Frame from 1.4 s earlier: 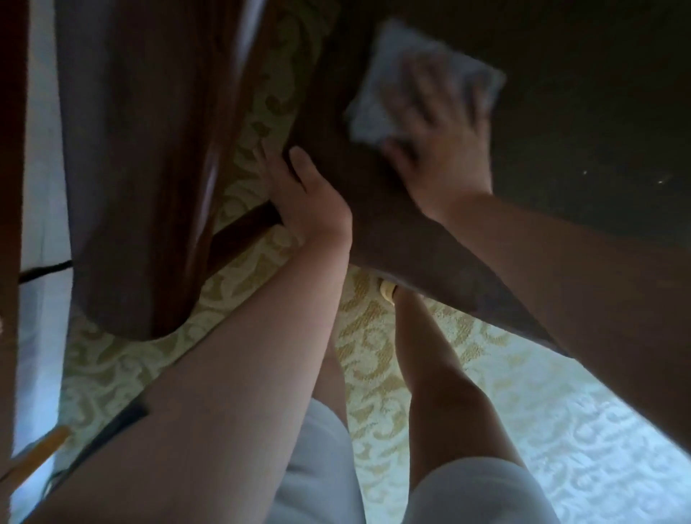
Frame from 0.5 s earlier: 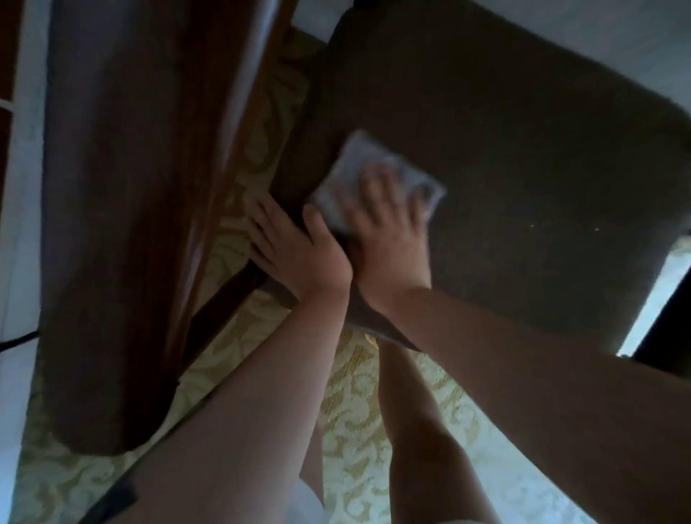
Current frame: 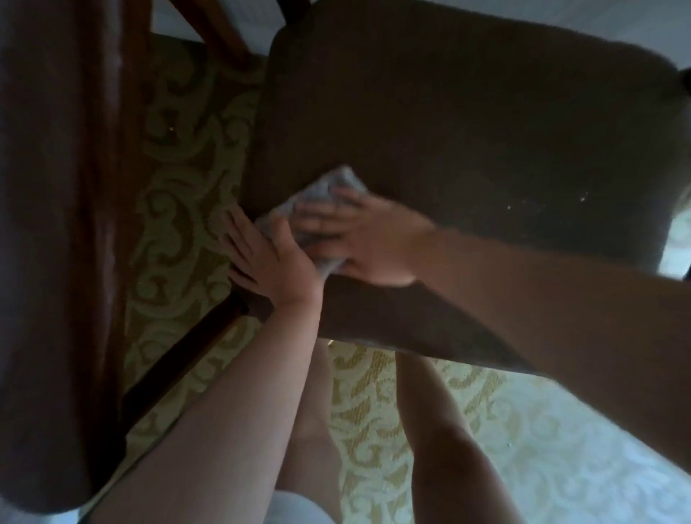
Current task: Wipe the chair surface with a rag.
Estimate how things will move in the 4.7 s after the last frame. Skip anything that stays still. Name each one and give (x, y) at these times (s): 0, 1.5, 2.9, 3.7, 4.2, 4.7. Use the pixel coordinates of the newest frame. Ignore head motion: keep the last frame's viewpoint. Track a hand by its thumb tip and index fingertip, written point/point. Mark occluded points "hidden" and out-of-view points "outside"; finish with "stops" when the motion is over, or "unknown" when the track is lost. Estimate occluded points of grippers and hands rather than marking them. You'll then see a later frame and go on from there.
gray-blue rag: (318, 219) (558, 218) (358, 324) (345, 286) (472, 305) (550, 317)
left hand: (274, 216)/(228, 205) (449, 262)/(433, 209) (287, 278)/(244, 241) (331, 287)/(302, 242) (415, 317)/(414, 266) (427, 303)/(433, 255)
right hand: (330, 257)/(295, 231) (523, 247)/(535, 202) (357, 359)/(325, 323) (316, 330)/(304, 281) (445, 329)/(455, 288) (515, 335)/(537, 296)

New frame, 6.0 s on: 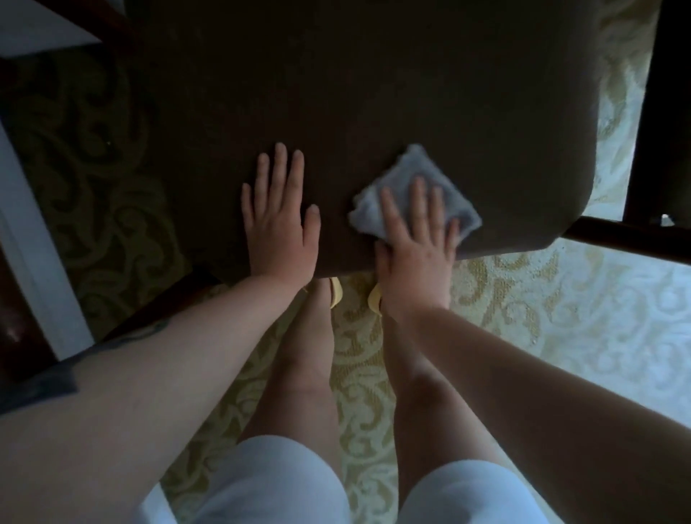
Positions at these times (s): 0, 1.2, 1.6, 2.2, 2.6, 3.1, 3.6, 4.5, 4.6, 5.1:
gray-blue rag: (415, 205) (423, 182) (433, 193) (575, 139) (572, 132) (498, 111) outside outside (287, 42) (199, 192)
left hand: (309, 203)/(293, 150) (294, 207)/(264, 155) (364, 190)/(368, 131) (385, 164)/(381, 100) (385, 163)/(378, 106) (416, 116)/(416, 49) outside (184, 151)/(128, 136) (182, 159)/(135, 153) (181, 216)/(163, 215)
right hand: (380, 236)/(387, 185) (386, 203)/(410, 154) (398, 217)/(414, 169) (536, 153)/(576, 110) (532, 157)/(561, 112) (462, 145)/(474, 88) (467, 1)/outside outside (284, 109)/(250, 43) (237, 237)/(188, 222)

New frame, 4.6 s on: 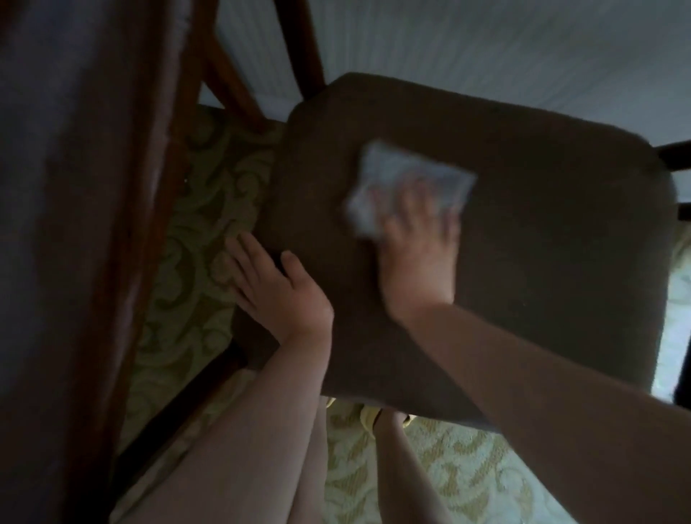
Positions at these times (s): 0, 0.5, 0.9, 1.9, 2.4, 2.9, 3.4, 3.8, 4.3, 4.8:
gray-blue rag: (408, 194) (276, 280) (471, 285) hidden hidden hidden hidden hidden outside outside
left hand: (278, 251)/(238, 231) (254, 302)/(231, 287) (324, 307)/(272, 272) unknown
right hand: (382, 239)/(378, 185) (292, 334)/(253, 305) (460, 319)/(438, 276) unknown

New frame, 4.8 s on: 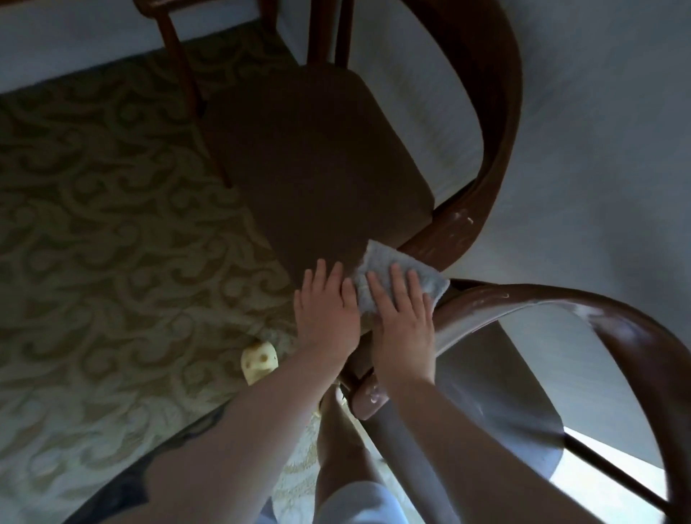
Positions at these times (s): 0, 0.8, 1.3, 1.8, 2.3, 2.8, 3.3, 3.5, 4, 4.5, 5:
gray-blue rag: (397, 283) (392, 282) (428, 247) (448, 249) (454, 226) (447, 234) (354, 291) (414, 277) (373, 282) (464, 230) (463, 210)
left hand: (342, 281)/(336, 262) (324, 277)/(318, 268) (374, 245)/(374, 262) (377, 249)/(379, 271) (374, 247)/(381, 275) (379, 250)/(377, 267) (322, 292)/(336, 287) (314, 295)/(326, 288) (326, 279)/(338, 288) (429, 231)/(424, 231) (427, 226)/(419, 240)
right hand: (372, 316)/(372, 272) (383, 312)/(363, 270) (422, 280)/(410, 240) (437, 279)/(430, 237) (430, 250)/(427, 215) (429, 253)/(427, 223) (338, 324)/(319, 281) (387, 304)/(394, 259) (364, 313)/(351, 268) (440, 256)/(445, 214) (453, 233)/(446, 198)

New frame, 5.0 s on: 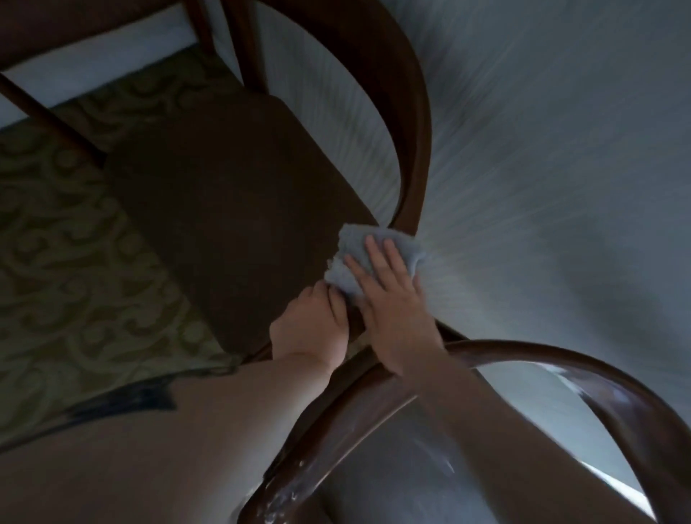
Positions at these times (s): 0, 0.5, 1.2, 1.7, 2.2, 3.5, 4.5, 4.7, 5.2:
gray-blue rag: (373, 263) (399, 200) (415, 126) (407, 95) (364, 268) (322, 341) (357, 303) (326, 311) (409, 185)
left hand: (333, 285)/(332, 298) (329, 280)/(330, 301) (329, 281)/(331, 303) (328, 283)/(328, 301) (327, 289)/(328, 308) (210, 353)/(236, 350) (237, 358)/(251, 339) (275, 326)/(274, 312) (327, 284)/(329, 279)
right hand: (362, 292)/(352, 250) (385, 222)/(380, 192) (401, 160)/(409, 106) (405, 125)/(397, 90) (343, 284)/(335, 255) (299, 372)/(301, 323) (332, 330)/(335, 282) (309, 332)/(295, 288) (388, 213)/(380, 184)

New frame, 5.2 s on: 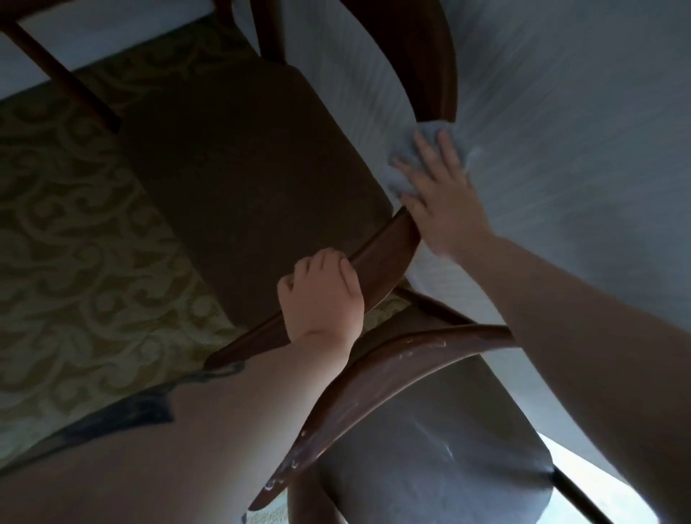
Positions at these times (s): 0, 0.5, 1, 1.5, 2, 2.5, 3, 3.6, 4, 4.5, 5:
gray-blue rag: (430, 160) (421, 27) (443, 86) (437, 159) (371, 270) (334, 295) (387, 267) (444, 105) outside outside outside
left hand: (338, 259)/(340, 255) (341, 258)/(337, 242) (344, 258)/(340, 247) (341, 257)/(340, 252) (335, 304)/(325, 255) (275, 348)/(295, 286) (287, 344)/(323, 298) (300, 110)/(338, 84) outside outside outside
right hand: (405, 189)/(398, 159) (420, 71)/outside (428, 135)/(453, 58) (412, 180)/(465, 148) (332, 287)/(379, 257) (291, 294)/(353, 283) (359, 273)/(418, 257) (430, 126)/(469, 93) outside outside outside

